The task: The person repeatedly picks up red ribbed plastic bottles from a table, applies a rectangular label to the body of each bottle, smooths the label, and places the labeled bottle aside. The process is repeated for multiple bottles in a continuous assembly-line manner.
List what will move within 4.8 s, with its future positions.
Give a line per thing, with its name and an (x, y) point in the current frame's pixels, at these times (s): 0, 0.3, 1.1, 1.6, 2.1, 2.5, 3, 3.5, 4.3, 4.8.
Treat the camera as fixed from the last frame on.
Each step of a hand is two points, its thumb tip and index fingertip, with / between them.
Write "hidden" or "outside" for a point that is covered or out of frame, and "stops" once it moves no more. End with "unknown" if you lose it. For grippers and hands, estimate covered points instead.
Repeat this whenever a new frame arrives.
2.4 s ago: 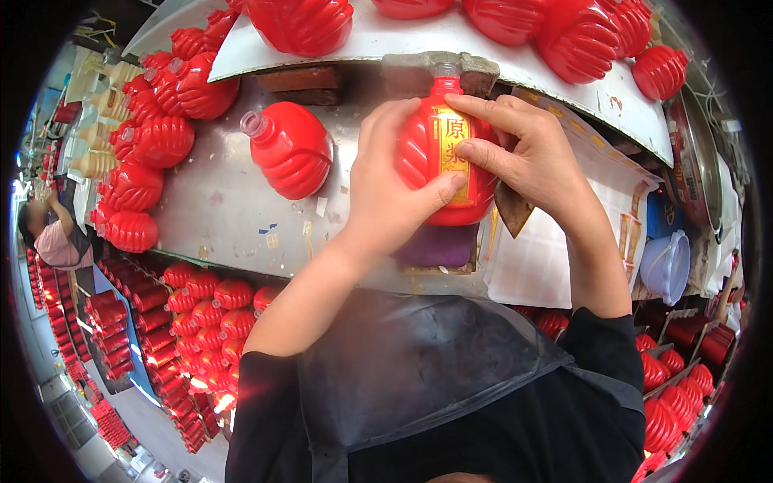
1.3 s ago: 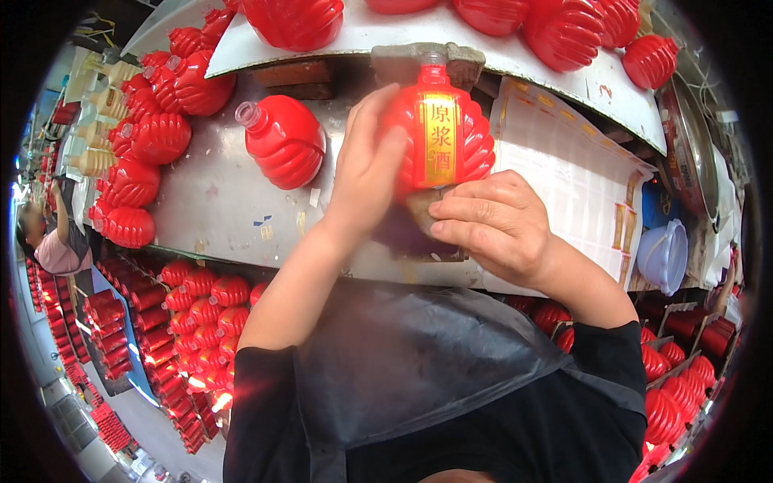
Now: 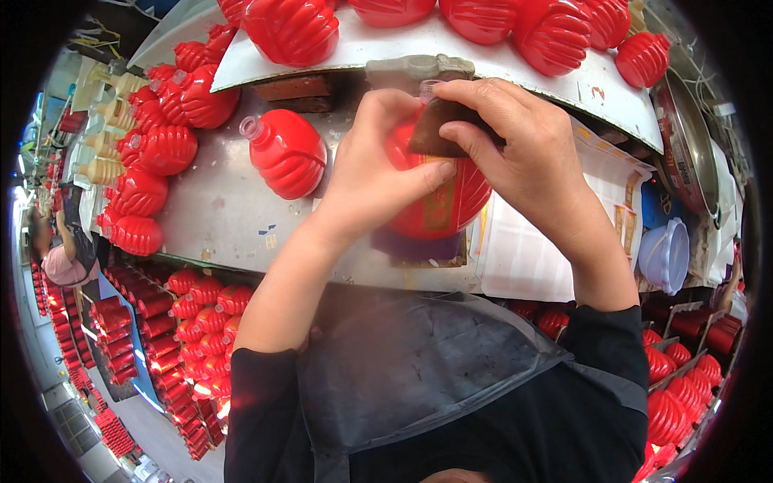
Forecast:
red ribbed bottle with gold label: (438, 175) (437, 179) (429, 154) (437, 167) (439, 173) (435, 179) (405, 197) (264, 365) (280, 334) (277, 340)
red ribbed bottle: (552, 35) (552, 35) (552, 35) (552, 35) (552, 35) (552, 35) (552, 35) (552, 35) (734, 176) (699, 158)
flat brown scraper: (442, 129) (440, 124) (415, 243) (482, 126) (496, 146) (466, 174) (578, 56) hidden hidden hidden
left hand: (450, 164)/(413, 106) (453, 149)/(423, 120) (395, 86)/(400, 90) (396, 105)/(403, 103) (412, 112)/(407, 97) (446, 94)/(438, 90) (337, 219)/(326, 220) (251, 353)/(254, 363) (274, 337)/(275, 343) (196, 288)/(198, 283)
right hand: (460, 127)/(447, 92) (468, 126)/(454, 93) (439, 240)/(430, 235) (485, 120)/(495, 96) (501, 127)/(508, 108) (470, 160)/(467, 137) (586, 38)/(573, 27) outside unknown

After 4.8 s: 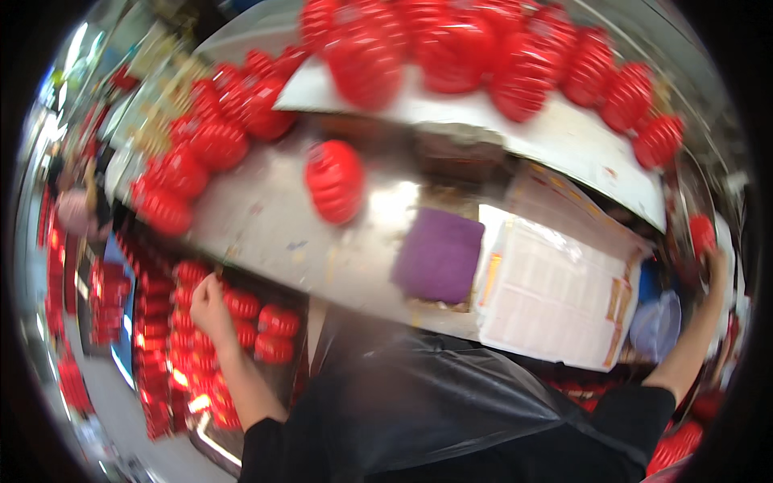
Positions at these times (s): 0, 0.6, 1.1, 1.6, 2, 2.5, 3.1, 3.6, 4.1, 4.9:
red ribbed bottle: (702, 235) (698, 228) (726, 218) (434, 214) (424, 194) (429, 188) (449, 203) (461, 212) stops
flat brown scraper: hidden hidden (729, 263) (500, 250) (584, 350) (579, 341) (569, 325) (538, 293) (495, 252) (502, 275)
gold rectangular label: hidden (613, 299) (613, 299) (613, 299) (613, 299) (580, 325) (541, 286) (466, 194) (464, 202) (460, 201)
left hand: (211, 279)/(213, 275) (283, 210)/(289, 204) (357, 226)/(366, 212) (452, 231)/(449, 160) (440, 180)/(419, 143) (420, 156)/(418, 143) (445, 197)/(427, 157) (461, 175)/(443, 149) (464, 232)/(431, 159) (443, 205)/(433, 160)
right hand: (706, 249)/(707, 257) (703, 237)/(700, 243) unknown

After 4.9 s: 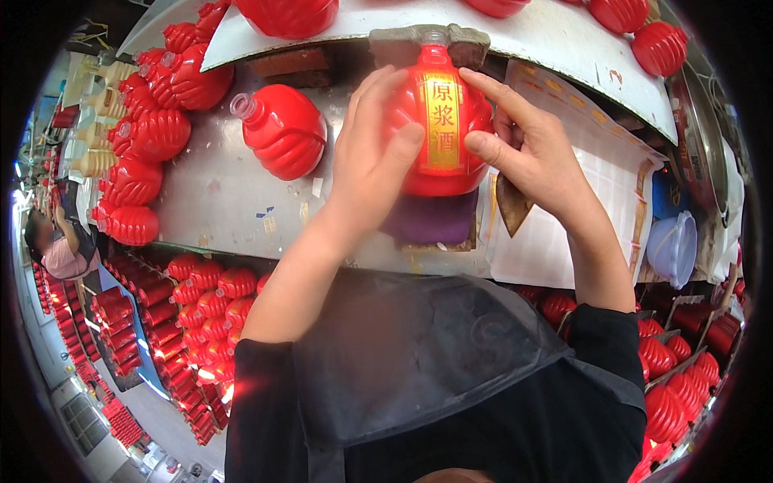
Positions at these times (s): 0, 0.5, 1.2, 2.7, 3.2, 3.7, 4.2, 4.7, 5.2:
flat brown scraper: (511, 205) (500, 204) (503, 181) (502, 183) (447, 80) (473, 150) (495, 193) (498, 194) (459, 63)
left hand: (421, 129)/(397, 76) (440, 142)/(400, 77) (432, 131)/(399, 79) (446, 146)/(395, 80) (448, 145)/(390, 76) (411, 119)/(391, 74) (429, 72)/(416, 66) (428, 68)/(416, 73) (442, 108)/(408, 60)
right hand: (468, 136)/(463, 77) (450, 140)/(458, 65) (452, 112)/(451, 65) (460, 127)/(441, 75) (467, 78)/(455, 50) (480, 172)/(473, 168) (474, 122)/(461, 91) (458, 120)/(458, 77) (466, 59)/(463, 32)

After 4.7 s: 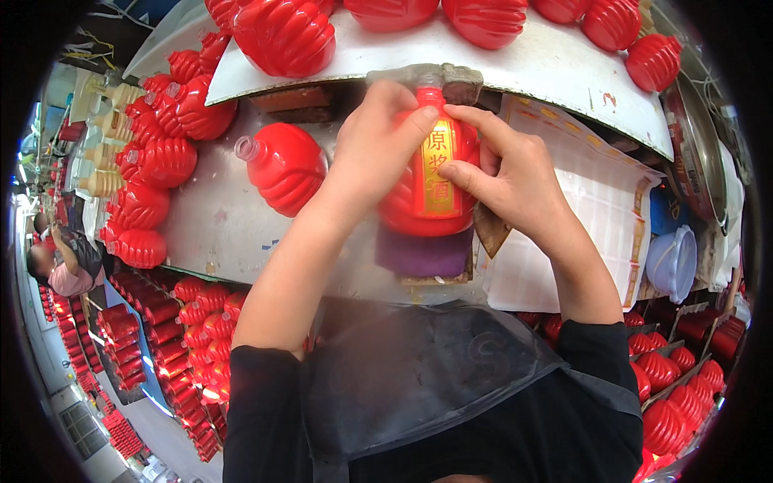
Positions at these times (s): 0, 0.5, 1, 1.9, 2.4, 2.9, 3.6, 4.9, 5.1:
red ribbed bottle: (430, 170) (432, 175) (436, 190) (424, 164) stops
flat brown scraper: (492, 229) (452, 103) (451, 133) (438, 167) (442, 248) (442, 81) (455, 150) (442, 256) (499, 233)
gold rectangular label: (438, 168) (437, 174) (441, 201) (430, 156) (435, 160) (439, 161) (440, 168) (432, 157) (433, 160)
left hand: (423, 106)/(412, 110) (436, 148)/(404, 98) (446, 179)/(407, 107) (385, 94)/(394, 94) (412, 161)/(377, 117) (428, 185)/(375, 120) (419, 107)/(409, 102) (390, 104)/(398, 101) (404, 166)/(375, 125)
right hand: (452, 159)/(453, 114) (458, 98)/(456, 71) (465, 132)/(460, 94) (467, 190)/(456, 189) (461, 258)/(452, 251) (443, 84)/(436, 51) (476, 164)/(469, 150) (466, 243)/(460, 241) (492, 193)/(487, 173)

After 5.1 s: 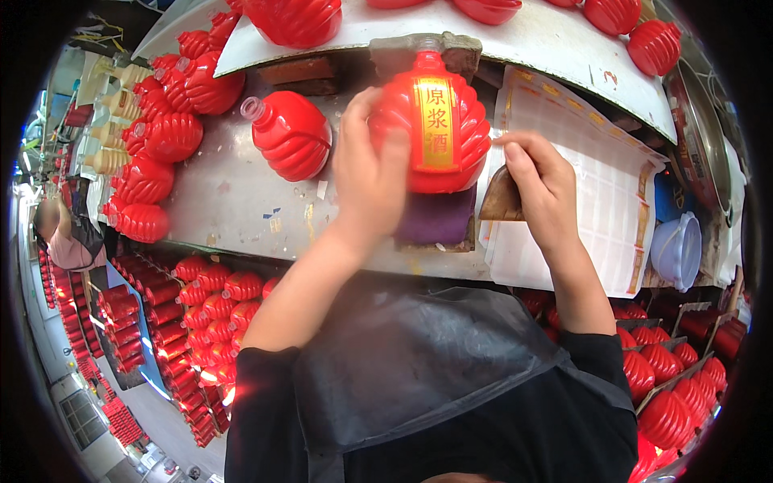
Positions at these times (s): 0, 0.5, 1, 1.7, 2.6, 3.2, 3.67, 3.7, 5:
flat brown scraper: (502, 198) (503, 215) (501, 206) (492, 187) (494, 179) (426, 195) (438, 204) (474, 183) (450, 62)
left hand: (406, 126)/(378, 91) (411, 145)/(383, 100) (425, 145)/(388, 88) (431, 122)/(405, 66) (435, 153)/(389, 84) (377, 125)/(389, 87) (411, 139)/(389, 88) (412, 140)/(387, 89) (431, 146)/(386, 84)
right hand: (494, 156)/(489, 138) (458, 151)/(481, 103) (464, 136)/(480, 90) (454, 121)/(448, 75) (461, 94)/(454, 66) (451, 212)/(435, 202) (467, 204)/(454, 200) (482, 187)/(473, 174) (457, 61)/(461, 31)

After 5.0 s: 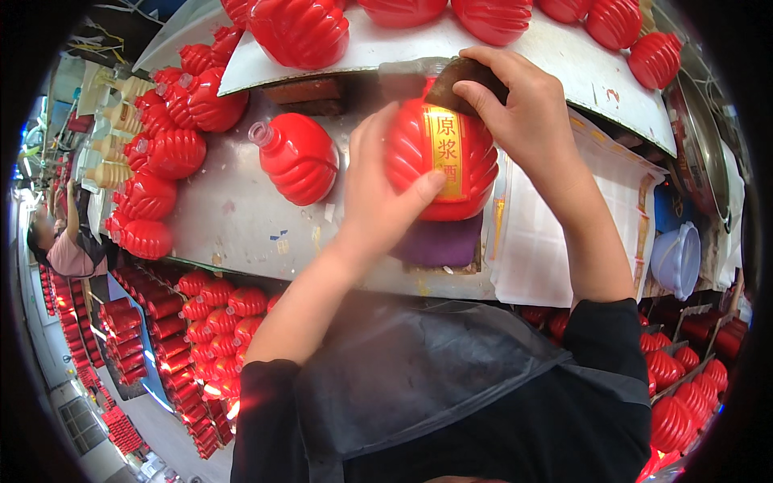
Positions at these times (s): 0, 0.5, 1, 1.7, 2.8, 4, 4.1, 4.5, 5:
red ribbed bottle: (441, 155) (441, 159) (442, 169) (449, 185) (441, 180) (442, 175) stops
flat brown scraper: (459, 87) (490, 129) (466, 198) (526, 152) (496, 219) (508, 218) (496, 226) (498, 228) (492, 209)
gold rectangular label: (446, 153) (446, 154) (445, 169) (453, 204) (451, 193) (448, 186) (452, 187) (446, 190) (444, 185)
left hand: (439, 173)/(394, 108) (432, 101)/(420, 95) (405, 103)/(413, 100) (404, 133)/(410, 117) (442, 138)/(418, 106) (443, 133)/(424, 89) (450, 136)/(430, 89) (460, 129)/(432, 90) (438, 128)/(425, 76)
right hand: (465, 86)/(470, 55) (495, 141)/(494, 112) (475, 202)/(476, 182) (519, 141)/(531, 110) (460, 138)/(456, 118) (458, 149)/(459, 114) (450, 169)/(463, 113) (451, 176)/(460, 115) (455, 126)/(452, 119)

